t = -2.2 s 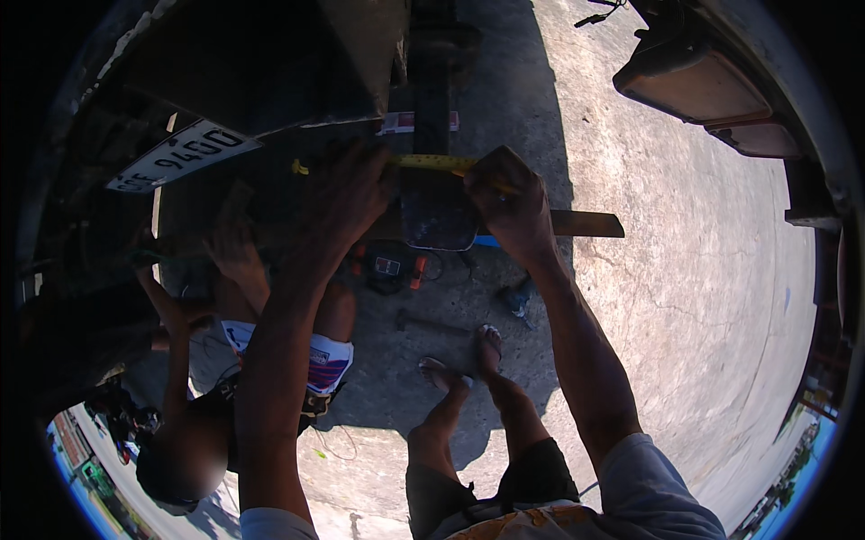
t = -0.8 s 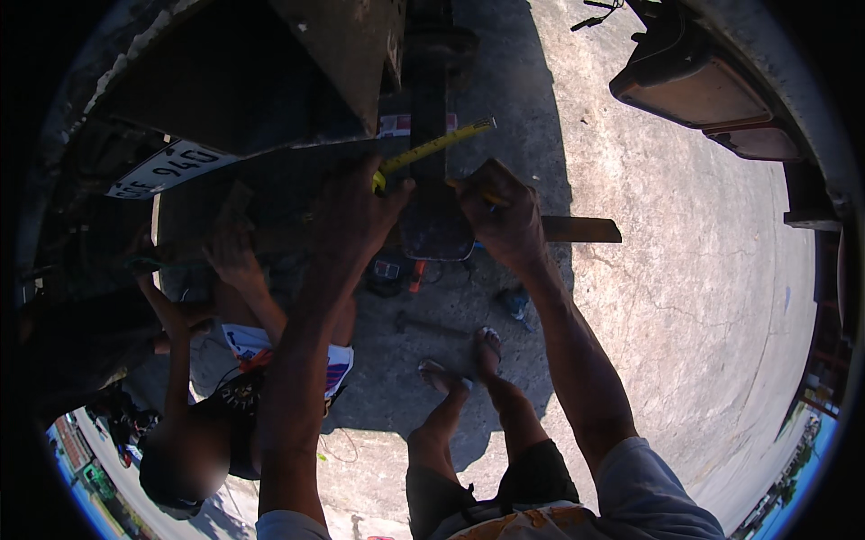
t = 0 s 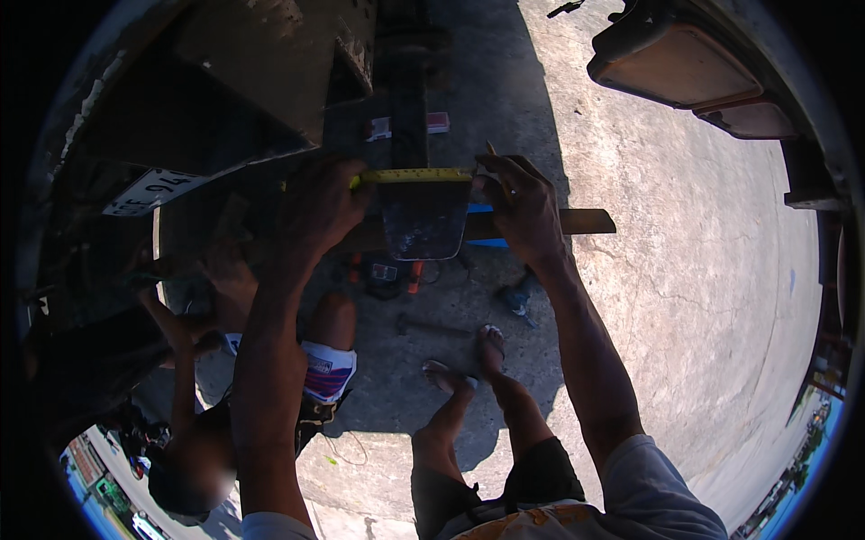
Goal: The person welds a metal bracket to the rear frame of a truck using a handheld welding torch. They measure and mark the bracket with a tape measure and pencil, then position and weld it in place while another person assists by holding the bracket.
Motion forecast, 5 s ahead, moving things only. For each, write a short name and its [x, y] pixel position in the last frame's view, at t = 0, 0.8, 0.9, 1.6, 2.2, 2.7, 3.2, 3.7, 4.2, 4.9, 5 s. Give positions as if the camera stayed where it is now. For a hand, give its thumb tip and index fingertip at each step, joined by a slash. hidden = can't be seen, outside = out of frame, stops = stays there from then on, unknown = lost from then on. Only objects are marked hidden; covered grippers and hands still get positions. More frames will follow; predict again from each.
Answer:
yellow pencil: [500, 167] [460, 207] [460, 206] [448, 207] [457, 268] [454, 220] [454, 209] [455, 209] [456, 206] stops
left hand: [366, 187]/[359, 169] [368, 187]/[357, 171] [368, 188]/[357, 171] [373, 185]/[364, 166] [367, 185]/[359, 167] [369, 188]/[359, 171] [367, 186]/[358, 171] [375, 178]/[357, 165] [404, 204]/[362, 171] stops
right hand: [483, 179]/[481, 159] [445, 203]/[447, 193] [445, 201]/[445, 192] [457, 220]/[459, 215] [446, 263]/[447, 257] [442, 216]/[449, 207] [441, 203]/[451, 199] [440, 206]/[450, 201] [442, 205]/[451, 199] [447, 195]/[456, 194] [446, 195]/[454, 193]

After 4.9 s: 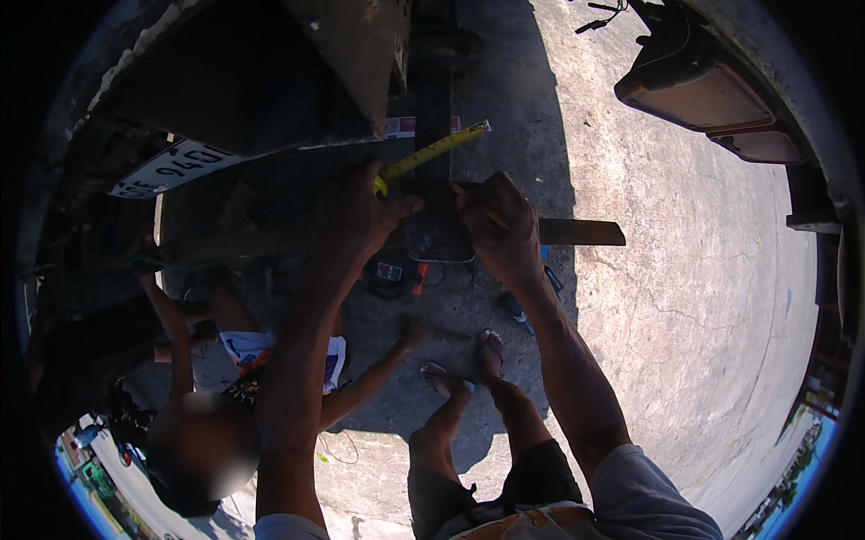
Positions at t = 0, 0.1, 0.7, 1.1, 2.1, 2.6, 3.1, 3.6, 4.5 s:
yellow tape measure: [380, 185] [380, 184] [375, 184] [328, 332] [436, 466] [435, 523] outside outside [431, 502]
yellow pencil: [481, 207] [481, 207] [496, 217] [492, 165] [608, 337] [621, 470] [626, 529] outside [650, 395]
trapezoid metal bracket plate: [437, 223] [437, 223] [437, 223] [440, 220] [446, 361] [495, 483] [467, 539] outside [579, 372]
left hand: [421, 205]/[381, 170] [422, 204]/[380, 168] [421, 201]/[376, 164] [320, 283]/[312, 290] [403, 434]/[373, 401] [410, 499]/[398, 469] [430, 538]/[435, 507] outside [402, 480]/[414, 471]
right hand: [468, 200]/[477, 199] [467, 199]/[475, 197] [473, 209]/[481, 209] [490, 179]/[493, 178] [539, 334]/[523, 313] [580, 472]/[562, 468] outside/[551, 524] outside [613, 403]/[607, 349]

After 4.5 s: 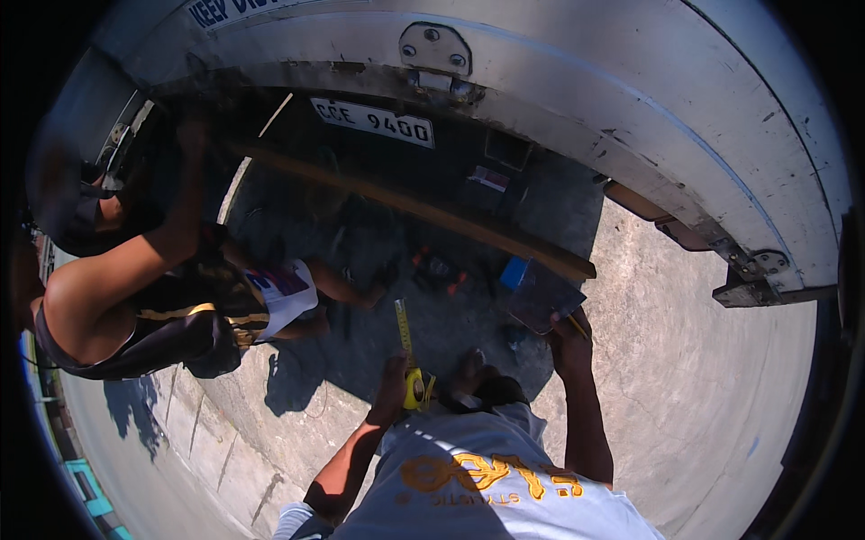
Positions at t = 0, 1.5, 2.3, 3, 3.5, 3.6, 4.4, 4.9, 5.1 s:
yellow tape measure: [414, 389] [387, 171] [376, 175] stops
yellow pencil: [577, 325] [583, 262] [537, 225] [574, 227] [550, 224] hidden hidden hidden hidden
trapezoid metal bracket plate: [542, 297] [560, 236] [497, 199] [468, 220] [486, 175] [491, 162] [503, 113] stops
left hand: [408, 357]/[413, 363] [404, 180]/[378, 149] [479, 223]/[486, 224] [455, 243]/[460, 238] [469, 193]/[477, 184] [470, 184]/[477, 171] [487, 127]/[492, 123] stops
right hand: [555, 315]/[559, 293] [568, 251]/[573, 239] [510, 219]/[511, 201] [560, 237]/[560, 230] [531, 224]/[541, 234] [533, 223]/[542, 229] stops

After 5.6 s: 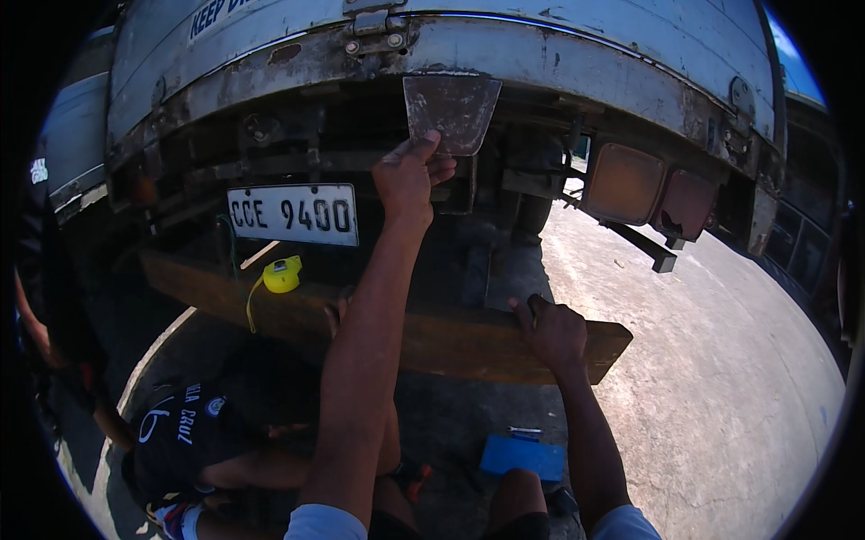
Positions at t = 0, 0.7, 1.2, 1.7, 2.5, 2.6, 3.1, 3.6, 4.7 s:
left hand: [434, 133]/[435, 137] [437, 133]/[439, 134] [439, 133]/[441, 136] [437, 132]/[439, 136] [433, 135]/[421, 138] [434, 135]/[422, 138] [437, 134]/[415, 128] [434, 132]/[423, 99] [437, 130]/[428, 160]
right hand: [513, 301]/[535, 317] [513, 302]/[534, 317] [513, 302]/[535, 318] [513, 301]/[534, 316] [506, 305]/[528, 319] [507, 304]/[527, 318] [516, 291]/[529, 301] [508, 115]/[490, 108] [491, 104]/[488, 130]

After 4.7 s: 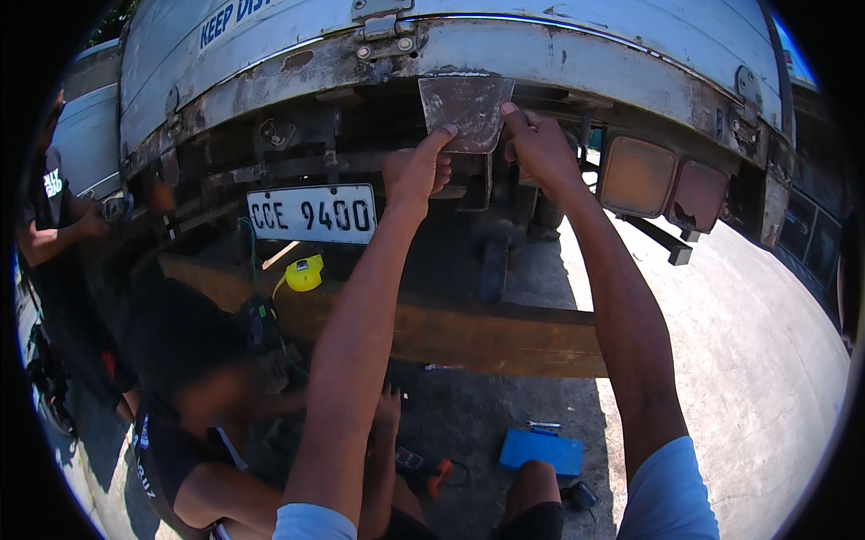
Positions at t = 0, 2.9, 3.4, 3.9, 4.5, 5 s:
black welding electrode holder with rod: hidden [530, 433] [530, 433] [493, 466] [520, 446] [630, 433]
right hand: [502, 102]/[501, 128] [718, 453]/[713, 417] unknown

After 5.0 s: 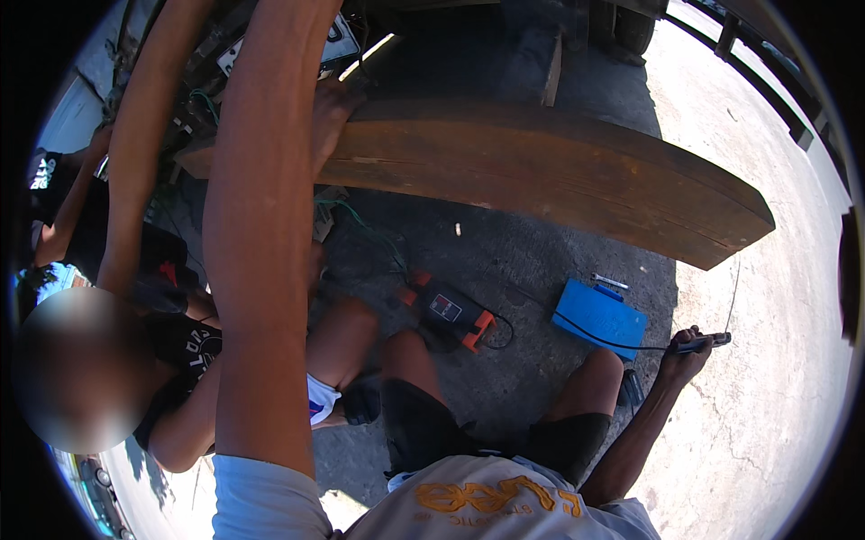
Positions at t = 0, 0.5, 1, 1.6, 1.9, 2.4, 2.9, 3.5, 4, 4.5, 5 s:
black welding electrode holder with rod: [700, 343] [776, 455] hidden hidden hidden hidden hidden hidden hidden hidden hidden
right hand: [710, 338]/[701, 330] [790, 454]/[793, 429] unknown

